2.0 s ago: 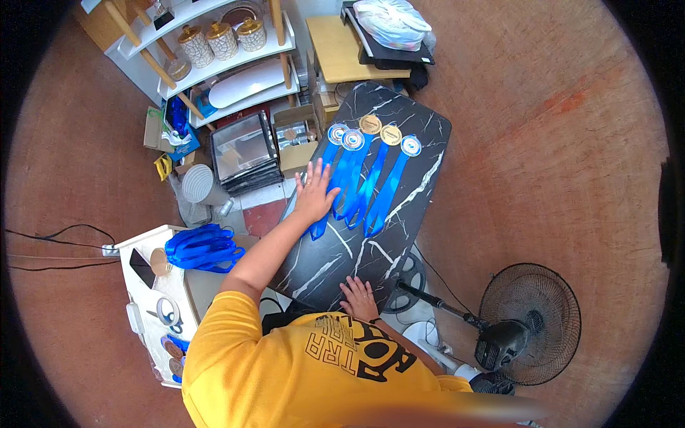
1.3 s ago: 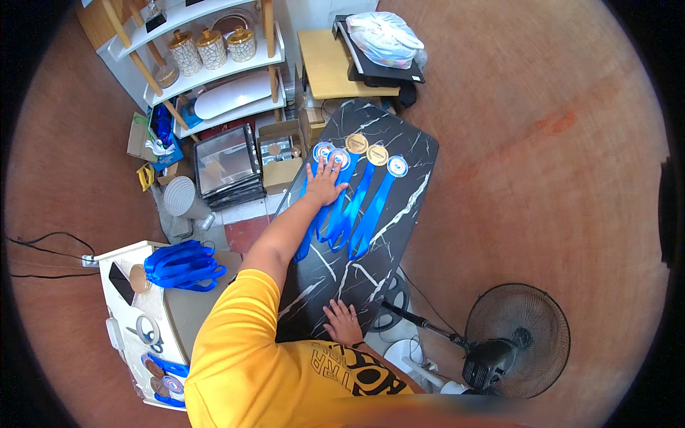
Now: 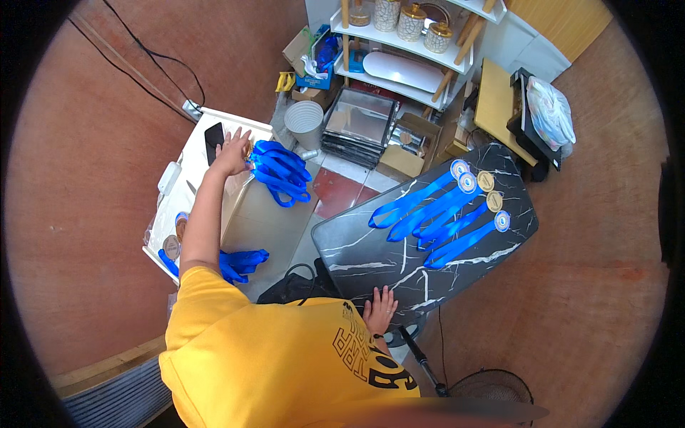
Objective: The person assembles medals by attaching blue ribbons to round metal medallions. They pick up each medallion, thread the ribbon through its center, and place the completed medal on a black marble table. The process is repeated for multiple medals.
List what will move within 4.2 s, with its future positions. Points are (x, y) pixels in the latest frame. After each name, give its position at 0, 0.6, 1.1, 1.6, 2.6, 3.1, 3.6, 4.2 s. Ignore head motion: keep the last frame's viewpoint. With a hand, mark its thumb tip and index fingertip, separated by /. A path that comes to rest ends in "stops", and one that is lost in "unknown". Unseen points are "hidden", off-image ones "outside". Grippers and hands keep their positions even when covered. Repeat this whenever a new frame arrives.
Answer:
bronze medal with blue ribbon: (243, 149) (244, 148) (242, 147) (304, 194) (407, 328) (416, 353) (445, 345) (440, 340)
left hand: (248, 169)/(248, 132) (239, 160)/(251, 139) (243, 164)/(248, 135) (322, 171)/(322, 184) (385, 306)/(407, 305) (390, 317)/(422, 318) (417, 296)/(419, 291) (410, 274)/(415, 268)
right hand: (368, 301)/(377, 288) (370, 300)/(378, 286) (370, 299)/(378, 286) (376, 264)/(382, 250) (405, 331)/(411, 319) (423, 341)/(424, 326) (452, 340)/(456, 322) (452, 342)/(457, 328)

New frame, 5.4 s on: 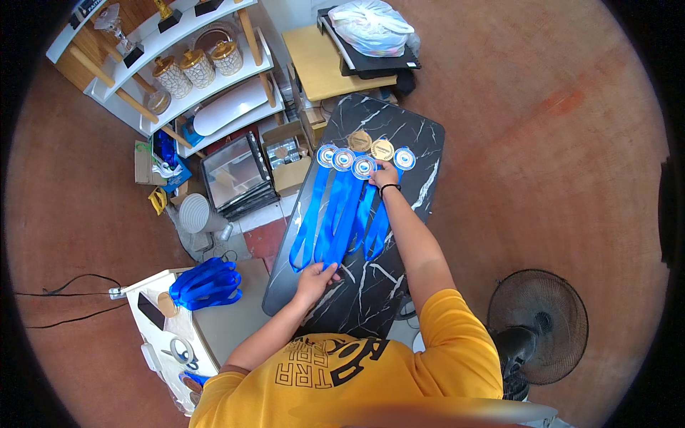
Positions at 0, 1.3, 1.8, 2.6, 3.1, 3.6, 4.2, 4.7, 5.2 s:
left hand: (336, 264)/(339, 271) (334, 267)/(336, 274) (328, 270)/(332, 288) (241, 276)/(241, 276) (183, 309)/(179, 309) (219, 282)/(210, 275) (329, 175)/(319, 157) (341, 165)/(340, 149) (339, 165)/(340, 149)
right hand: (370, 173)/(374, 163) (363, 170)/(369, 164) (370, 165)/(376, 161) (333, 280)/(330, 266) (341, 283)/(339, 267) (356, 280)/(356, 267) (370, 271)/(377, 260) (370, 277)/(376, 266) (370, 278)/(375, 267)

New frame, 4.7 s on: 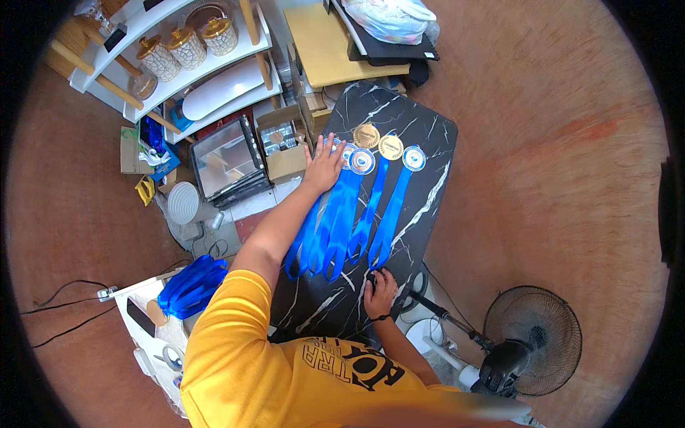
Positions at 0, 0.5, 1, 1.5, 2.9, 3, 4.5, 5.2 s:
left hand: (343, 160)/(343, 142) (341, 161)/(343, 142) (342, 170)/(343, 142) (338, 167)/(342, 140) (341, 179)/(343, 157) (342, 179)/(344, 157) (341, 164)/(336, 144) (345, 167)/(345, 147)

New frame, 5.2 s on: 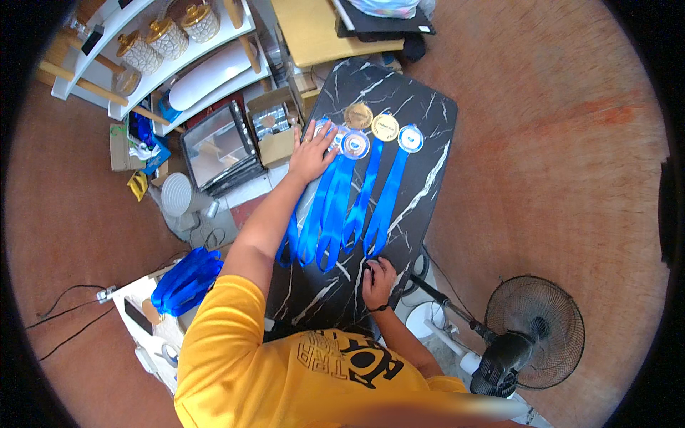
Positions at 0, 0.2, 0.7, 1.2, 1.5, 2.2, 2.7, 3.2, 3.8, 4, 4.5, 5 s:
left hand: (337, 150)/(336, 128) (337, 151)/(336, 129) (338, 152)/(336, 131) (338, 151)/(337, 130) (334, 157)/(338, 138) (312, 224)/(320, 211) (305, 238)/(302, 217) (302, 251)/(292, 227) (310, 231)/(315, 209) (313, 227)/(315, 202) (322, 218)/(313, 195) (161, 303)/(136, 306)
right hand: (368, 268)/(371, 259) (371, 225)/(375, 213) (349, 158)/(356, 143) (350, 160)/(359, 145) (364, 215)/(368, 198) (379, 291)/(381, 277) (386, 310)/(389, 297) (393, 317)/(395, 304) (395, 321)/(398, 308) (396, 321)/(399, 307) (399, 321)/(402, 310) (389, 309)/(390, 297)

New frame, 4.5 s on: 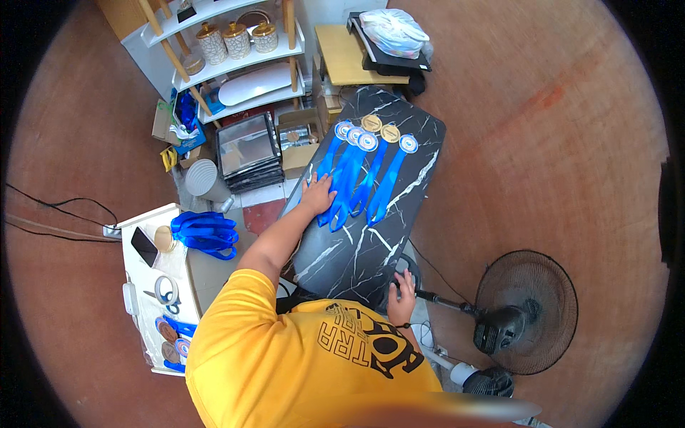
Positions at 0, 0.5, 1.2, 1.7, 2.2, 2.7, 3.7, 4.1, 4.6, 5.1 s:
bronze medal with blue ribbon: (164, 239) (164, 239) (166, 235) (156, 234) (301, 260) (364, 253) (410, 156) (383, 149) stops
left hand: (334, 195)/(330, 177) (185, 218)/(162, 209) (172, 244)/(160, 223) (171, 241)/(154, 226) (291, 249)/(317, 254) (328, 245)/(334, 241) (364, 241)/(372, 245) (356, 228)/(360, 241) (356, 230)/(360, 241) (348, 231)/(353, 243)
right hand: (393, 285)/(396, 275) (385, 272)/(386, 261) (377, 267)/(378, 256) (374, 271)/(375, 259) (352, 265)/(341, 264) (374, 258)/(373, 250) (415, 169)/(419, 161) (388, 161)/(391, 155) stops

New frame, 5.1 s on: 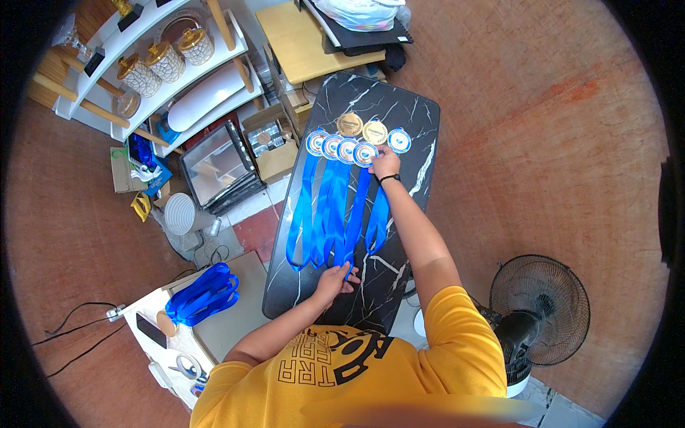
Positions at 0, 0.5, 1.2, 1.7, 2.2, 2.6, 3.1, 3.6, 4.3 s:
bronze medal with blue ribbon: (166, 323) (166, 323) (166, 323) (166, 323) (163, 312) (162, 308) (153, 320) (323, 360) (387, 362)
left hand: (348, 263)/(356, 271) (347, 263)/(355, 272) (319, 282)/(321, 276) (183, 310)/(164, 311) (173, 321)/(156, 299) (172, 318)/(156, 295) (167, 319)/(152, 303) (311, 345)/(333, 335) (350, 347)/(366, 342)
right hand: (372, 158)/(375, 149) (372, 159)/(374, 151) (378, 183)/(383, 171) (386, 257)/(386, 246) (397, 274)/(398, 264) (397, 281)/(398, 272) (399, 287)/(401, 277) (353, 330)/(347, 327) (391, 340)/(377, 326)

